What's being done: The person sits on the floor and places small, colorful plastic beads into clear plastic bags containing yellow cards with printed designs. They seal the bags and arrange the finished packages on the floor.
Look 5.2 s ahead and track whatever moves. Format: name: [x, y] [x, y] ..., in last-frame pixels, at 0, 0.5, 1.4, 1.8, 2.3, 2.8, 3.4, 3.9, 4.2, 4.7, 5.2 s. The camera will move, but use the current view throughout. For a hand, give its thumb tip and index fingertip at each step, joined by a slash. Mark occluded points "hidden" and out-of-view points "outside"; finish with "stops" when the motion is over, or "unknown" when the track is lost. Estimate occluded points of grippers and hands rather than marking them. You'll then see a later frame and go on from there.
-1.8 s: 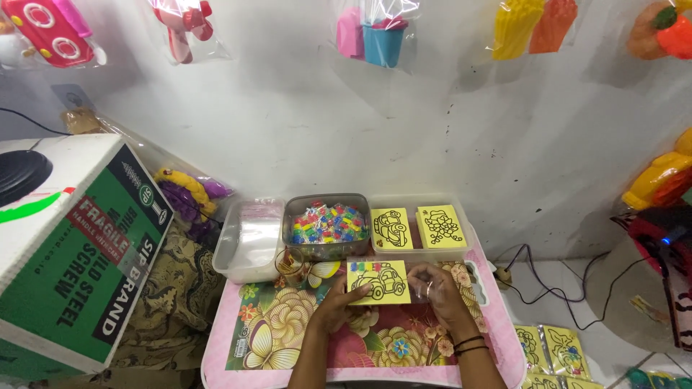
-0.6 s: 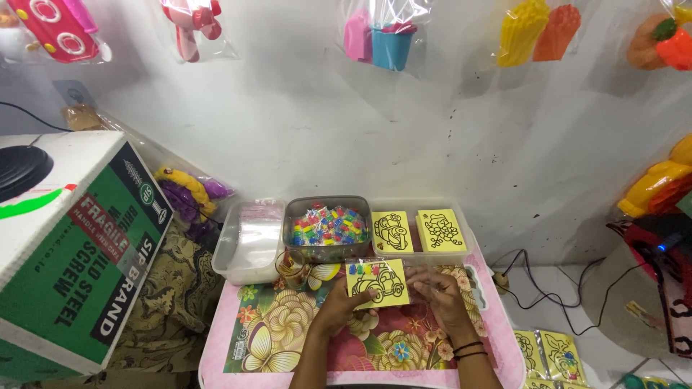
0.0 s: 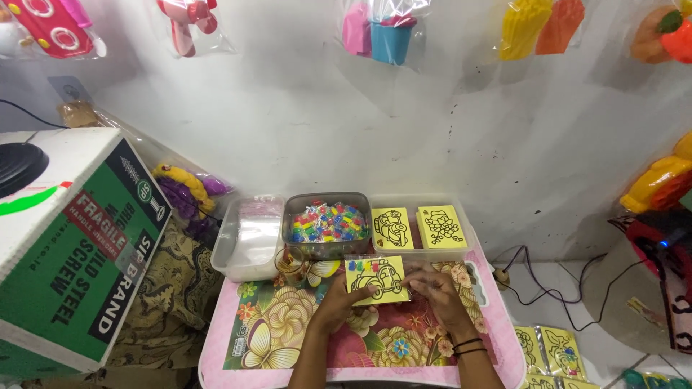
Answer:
right hand: [411, 285]/[403, 286] [411, 285]/[401, 284] [419, 275]/[398, 282] [419, 275]/[395, 283] [415, 287]/[400, 292] [424, 278]/[403, 265] [421, 280]/[391, 284] [419, 279]/[390, 286] [419, 283]/[396, 280] [419, 280]/[387, 289] [429, 276]/[395, 279]

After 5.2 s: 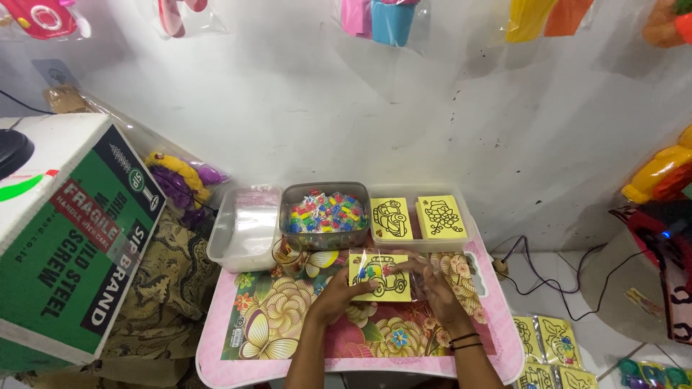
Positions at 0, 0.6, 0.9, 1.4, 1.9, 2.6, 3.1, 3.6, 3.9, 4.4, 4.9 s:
right hand: [429, 267]/[394, 269] [425, 268]/[393, 273] [423, 268]/[393, 275] [419, 270]/[390, 275] [416, 270]/[390, 275] [419, 271]/[389, 270] [426, 266]/[397, 277] [433, 261]/[407, 251] [433, 261]/[408, 250] [427, 264]/[394, 278] [407, 280]/[409, 268]

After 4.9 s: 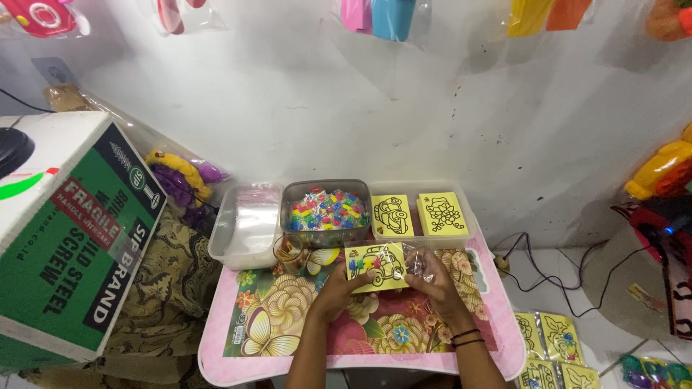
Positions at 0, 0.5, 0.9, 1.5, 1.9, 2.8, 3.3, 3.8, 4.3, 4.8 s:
clear bag with yellow car card and beads: [377, 268] [377, 263] [392, 263] [406, 278] [388, 259] [389, 267] [390, 268] stops
left hand: [370, 276]/[369, 271] [372, 272]/[372, 267] [376, 274]/[375, 279] [381, 284]/[382, 260] [371, 273]/[365, 257] [373, 280]/[369, 256] [374, 280]/[370, 261] [374, 280]/[370, 258] [371, 272]/[376, 256] [371, 271]/[375, 255]
right hand: [407, 278]/[408, 266] [408, 271]/[418, 247] [423, 263]/[444, 235] [428, 257]/[446, 232] [413, 274]/[424, 232] [406, 274]/[419, 232] [401, 277]/[417, 233] [404, 270]/[415, 234] stops

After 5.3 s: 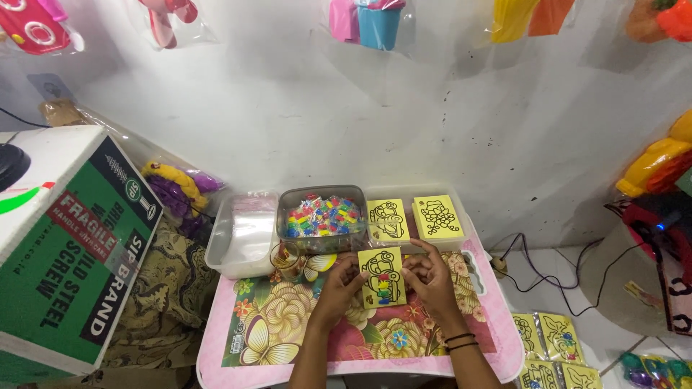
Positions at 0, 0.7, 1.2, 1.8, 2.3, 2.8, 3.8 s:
left hand: [368, 275]/[370, 265] [368, 277]/[370, 264] [370, 278]/[373, 263] [366, 278]/[368, 263] [367, 277]/[367, 264] [365, 273]/[363, 253] [362, 270]/[364, 257]
right hand: [402, 274]/[410, 241] [403, 275]/[408, 245] [399, 278]/[406, 245] [405, 273]/[412, 243] [405, 273]/[413, 243] [404, 275]/[409, 245] [403, 275]/[401, 265]

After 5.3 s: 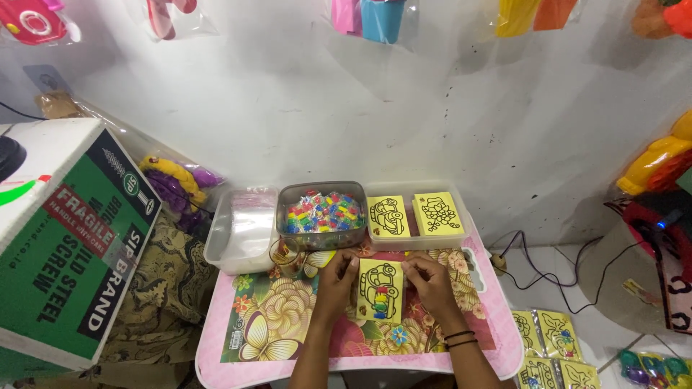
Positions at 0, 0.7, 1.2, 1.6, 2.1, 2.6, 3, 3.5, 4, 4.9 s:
clear bag with yellow car card and beads: [379, 289] [383, 292] [380, 292] [381, 293] [378, 292] [379, 294] [379, 291] [379, 292] [376, 289] [395, 282]
left hand: [356, 261]/[361, 262] [359, 258]/[361, 273] [358, 259]/[356, 265] [353, 266]/[351, 276] [366, 267]/[369, 262] [378, 280]/[368, 256] [376, 279]/[367, 256] [377, 280]/[368, 255] [359, 275]/[356, 260] [369, 270]/[366, 252]
right hand: [404, 267]/[404, 278] [403, 261]/[406, 282] [399, 264]/[402, 278] [396, 266]/[404, 277] [385, 277]/[380, 263] [381, 287]/[375, 258] [382, 288]/[376, 260] [381, 290]/[375, 258] [382, 290]/[377, 259] [407, 270]/[429, 233]

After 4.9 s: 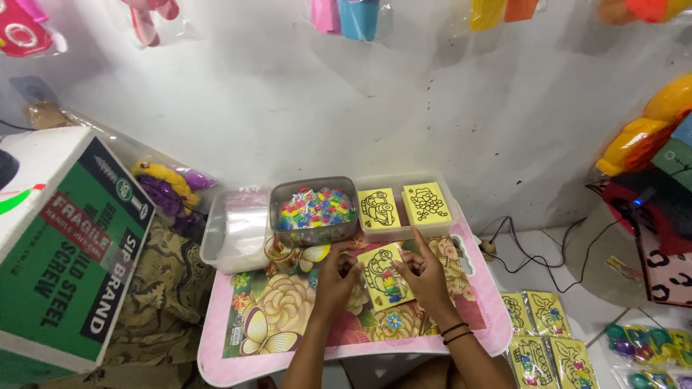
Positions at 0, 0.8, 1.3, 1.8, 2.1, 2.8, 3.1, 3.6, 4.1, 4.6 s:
clear bag with yellow car card and beads: [386, 276] [389, 262] [416, 279] [601, 348] outside outside outside outside stops
left hand: [361, 265]/[357, 248] [347, 246]/[357, 247] [349, 257]/[351, 247] [359, 262]/[363, 255] [358, 258]/[360, 255] [333, 246]/[333, 244] [324, 246]/[326, 246] [327, 244]/[329, 243] stops
right hand: [398, 263]/[417, 226] [407, 257]/[417, 231] [432, 271]/[436, 240] [628, 353]/[641, 330] outside outside outside outside outside outside

